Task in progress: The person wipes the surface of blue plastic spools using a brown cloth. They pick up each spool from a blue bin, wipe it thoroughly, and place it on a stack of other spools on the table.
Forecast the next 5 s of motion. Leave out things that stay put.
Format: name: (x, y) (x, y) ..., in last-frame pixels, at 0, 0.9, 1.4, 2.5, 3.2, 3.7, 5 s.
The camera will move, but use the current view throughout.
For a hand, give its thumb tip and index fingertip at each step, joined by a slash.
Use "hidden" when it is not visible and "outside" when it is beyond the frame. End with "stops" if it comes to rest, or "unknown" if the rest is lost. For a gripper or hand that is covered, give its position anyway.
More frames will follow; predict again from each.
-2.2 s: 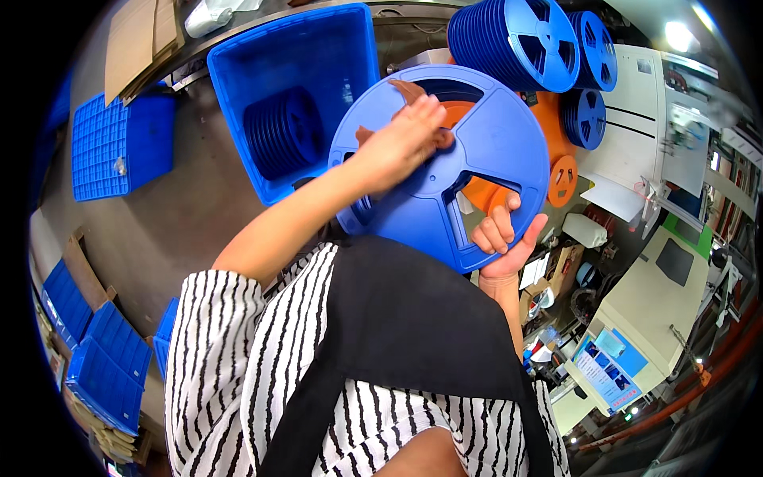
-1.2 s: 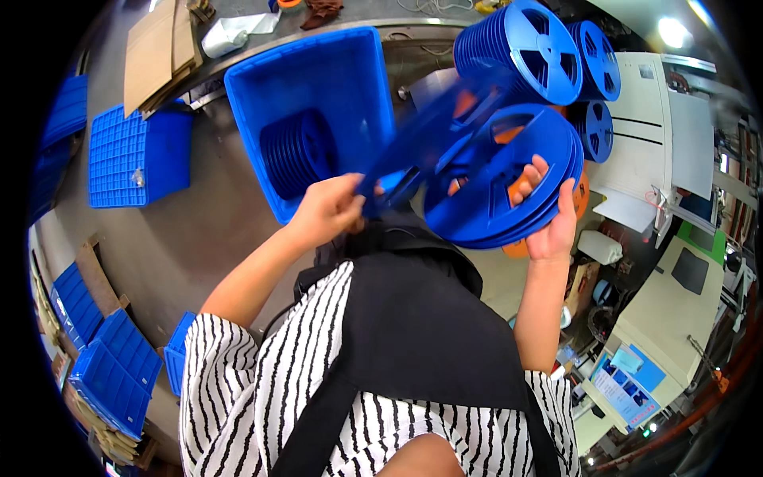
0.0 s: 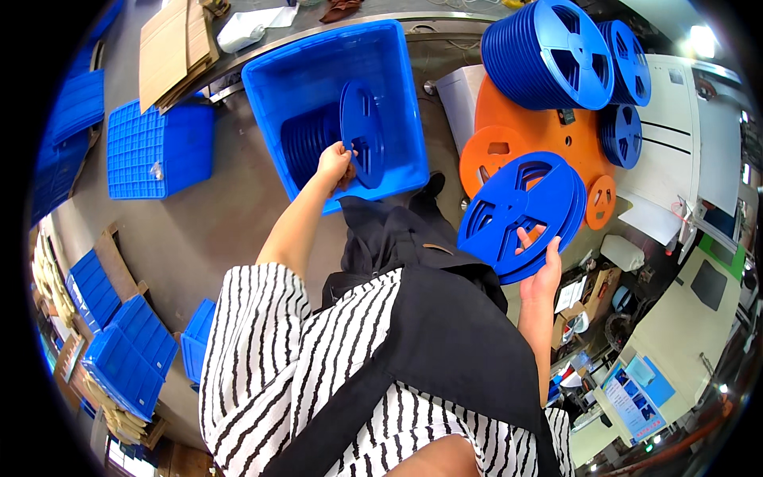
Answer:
brown cloth: (345, 176) (369, 100) (471, 142) (387, 211) (322, 214) (345, 182) (314, 171)
blue plastic spool: (517, 211) (517, 187) (499, 194) (484, 149) (382, 118) (354, 128) (353, 139)
blue plastic spool: (527, 222) (522, 199) (508, 208) (537, 200) (518, 198) (514, 200) (528, 162)
left hand: (349, 152)/(352, 149) (346, 77)/(360, 60) (491, 197)/(511, 171) (392, 193)/(404, 173) (309, 179)/(325, 171) (340, 154)/(342, 157) (317, 138)/(312, 141)
right hand: (561, 238)/(543, 226) (588, 267)/(575, 248) (581, 264)/(559, 251) (615, 220)/(584, 190) (566, 203)/(553, 218) (552, 210)/(540, 224) (600, 247)/(578, 247)

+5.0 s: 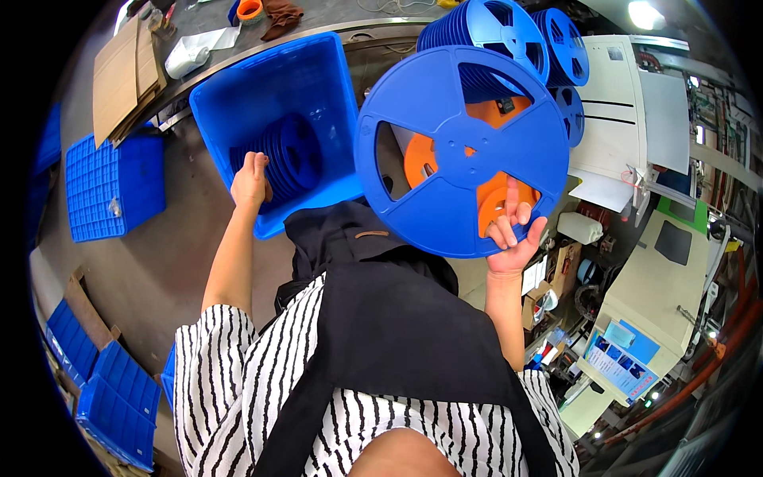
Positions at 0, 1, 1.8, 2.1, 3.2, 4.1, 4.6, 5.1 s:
brown cloth: (265, 188) (289, 102) (349, 128) (306, 172) (292, 217) (311, 201) (317, 222) (305, 181)
blue plastic spool: (465, 151) (446, 150) (437, 164) (447, 154) (337, 131) (303, 150) (316, 140) (316, 140)
stack of blue spools: (498, 33) (498, 33) (498, 33) (498, 33) (498, 33) (494, 22) (503, 39) (522, 80)
blue plastic spool: hidden hidden hidden hidden hidden (507, 38) (510, 51) (527, 90)
left hand: (264, 155)/(260, 159) (311, 112)/(286, 91) (325, 158)/(341, 136) (343, 209)/(371, 179) (282, 182)/(289, 182) (292, 183)/(301, 188) (314, 203)/(308, 202) (308, 167)/(294, 159)
right hand: (546, 219)/(525, 223) (544, 219)/(516, 227) (538, 218)/(510, 227) (548, 198)/(527, 202) (508, 196)/(483, 185) (478, 81)/(494, 67) (452, 83)/(459, 72) (476, 128)/(475, 120)

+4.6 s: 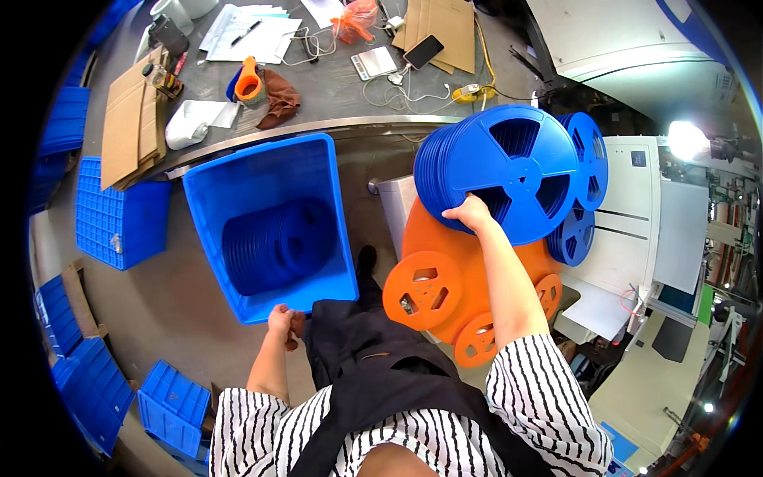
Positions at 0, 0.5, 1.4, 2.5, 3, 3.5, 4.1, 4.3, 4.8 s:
brown cloth: (293, 328) (282, 298) (297, 344) (267, 351) (254, 382) (245, 363) (288, 300) (276, 300) (264, 293)
stack of blue spools: (507, 175) (486, 344) outside outside outside outside outside outside outside
blue plastic spool: (519, 175) (517, 256) (352, 354) (381, 357) (278, 311) (273, 292) (297, 259) (296, 253) hidden
left hand: (292, 310)/(288, 305) (283, 288)/(275, 271) (313, 386)/(325, 370) (297, 374)/(312, 365) (236, 354)/(248, 344) (227, 334)/(238, 326) (288, 278)/(288, 280) (280, 281)/(278, 270) (248, 286)/(252, 264)
right hand: (445, 215)/(458, 198) (445, 301)/(449, 286) (446, 445)/(421, 432) (476, 410)/(453, 396) (476, 385)/(454, 375) (475, 390)/(456, 381) (466, 402)/(450, 389) (470, 418)/(456, 406) (479, 439)/(464, 429)

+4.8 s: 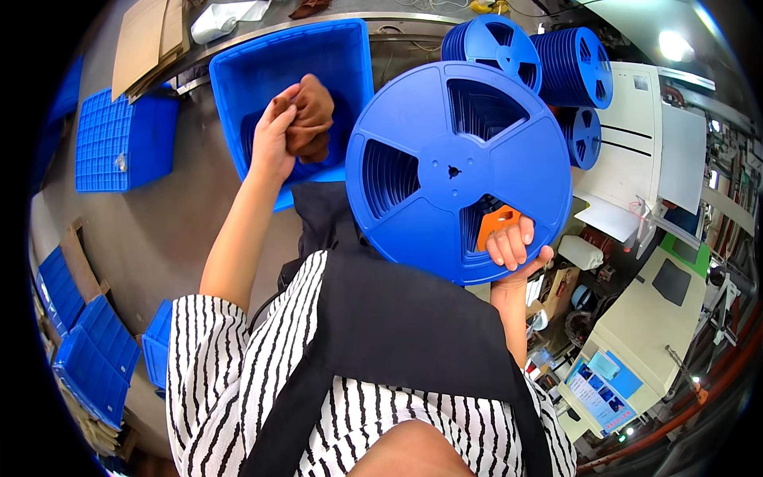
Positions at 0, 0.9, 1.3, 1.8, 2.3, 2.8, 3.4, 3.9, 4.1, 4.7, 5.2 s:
brown cloth: (309, 117) (346, 168) (327, 194) (263, 199) (300, 178) (296, 162) (300, 158) (353, 91) (360, 82) (357, 114) (365, 182)
stack of blue spools: (458, 175) (462, 184) (463, 185) (459, 190) (458, 189) (473, 173) (468, 183) (445, 208) (453, 208) (452, 200) (437, 195)
blue plastic spool: (455, 172) (457, 167) (397, 133) (319, 117) (319, 133) (331, 127) stops
blue plastic spool: hidden hidden (452, 176) (453, 181) (449, 180) (473, 169) (466, 177) (443, 209) (450, 208) (448, 203) (432, 193)
left hand: (294, 106)/(299, 89) (359, 209)/(382, 191) (326, 194)/(344, 179) (255, 167)/(268, 161) (301, 151)/(305, 154) (287, 144)/(291, 136) (284, 138)/(290, 136) (341, 73)/(347, 75) (366, 85)/(363, 87) (366, 108)/(364, 110) (361, 168)/(360, 161)
right hand: (549, 248)/(530, 241) (548, 208)/(527, 200) (531, 187)/(504, 172) (528, 203)/(509, 189) (514, 208)/(495, 194) (558, 252)/(540, 248) (549, 235)/(532, 233) (513, 231)/(498, 238) (518, 223)/(502, 230) (513, 216)/(496, 223) (508, 219)/(492, 222)

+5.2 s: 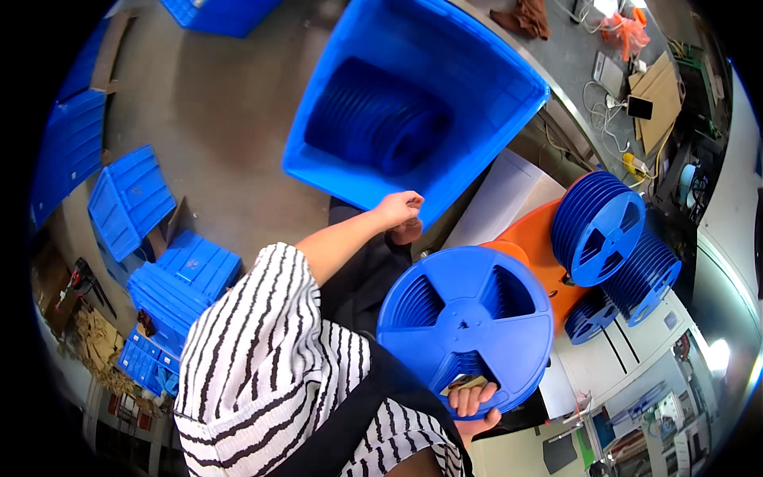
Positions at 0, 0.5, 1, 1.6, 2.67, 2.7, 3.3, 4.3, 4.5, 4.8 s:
brown cloth: (407, 228) (382, 180) (417, 247) (413, 261) (495, 366) (494, 365) (490, 361) (388, 276) (349, 248) (332, 225)
stack of blue spools: (465, 333) (520, 341) (535, 364) (528, 354) (557, 389) (556, 389) (555, 387) (524, 348) (509, 342) (506, 333)
blue plastic spool: (463, 327) (517, 318) (540, 336) (529, 337) (544, 349) (543, 349) (542, 347) (515, 259) (480, 209) (459, 179)
blue plastic spool: hidden hidden hidden hidden hidden hidden hidden (524, 335) (513, 333) (507, 323)
left hand: (415, 212)/(419, 204) (398, 193)/(418, 164) (419, 286)/(454, 303) (409, 311)/(432, 319) (532, 363)/(528, 352) (532, 361)/(528, 351) (529, 353)/(528, 346) (397, 255)/(416, 248) (363, 203)/(379, 202) (344, 179)/(361, 175)
right hand: (500, 409)/(486, 397) (524, 434)/(513, 424) (525, 442)/(517, 429) (520, 437)/(512, 427) (516, 456)/(510, 440) (515, 457)/(509, 439) (514, 455)/(506, 438) (569, 375)/(567, 346) (550, 372)/(548, 351) (540, 370)/(539, 350)

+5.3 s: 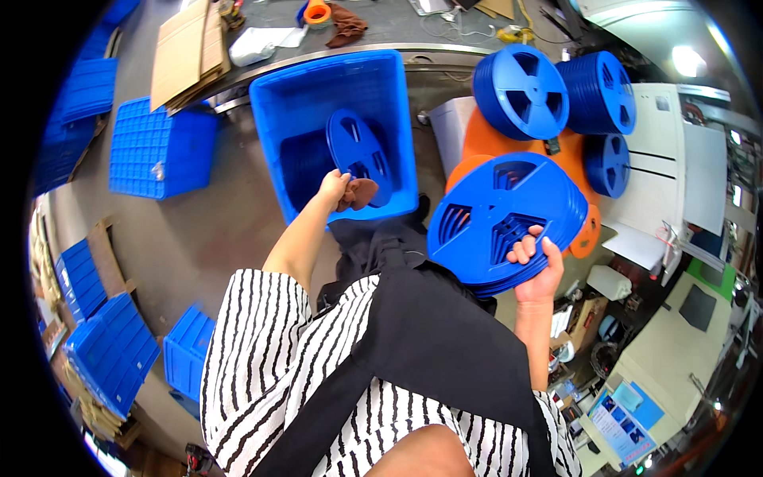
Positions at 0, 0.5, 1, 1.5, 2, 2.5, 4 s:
brown cloth: (359, 193) (344, 174) (380, 139) (477, 212) (391, 174) (393, 195) (340, 189)
stack of blue spools: (507, 222) (527, 207) (505, 211) (507, 223) (506, 219) (505, 217) (519, 221)
blue plastic spool: (359, 156) (377, 157) hidden hidden hidden hidden hidden
blue plastic spool: (498, 213) (525, 205) (498, 206) (500, 215) (505, 205) (501, 197) (370, 157)
left hand: (348, 175)/(349, 177) (335, 163)/(342, 170) (394, 180)/(395, 165) (456, 223)/(471, 213) (389, 198)/(397, 187) (396, 228)/(421, 218) (349, 158)/(342, 159)
right hand: (548, 239)/(534, 228) (595, 301)/(582, 294) (587, 298)/(567, 292) (576, 307)/(556, 301) (588, 280)/(574, 276) (599, 247)/(577, 224) (558, 257)/(545, 250)

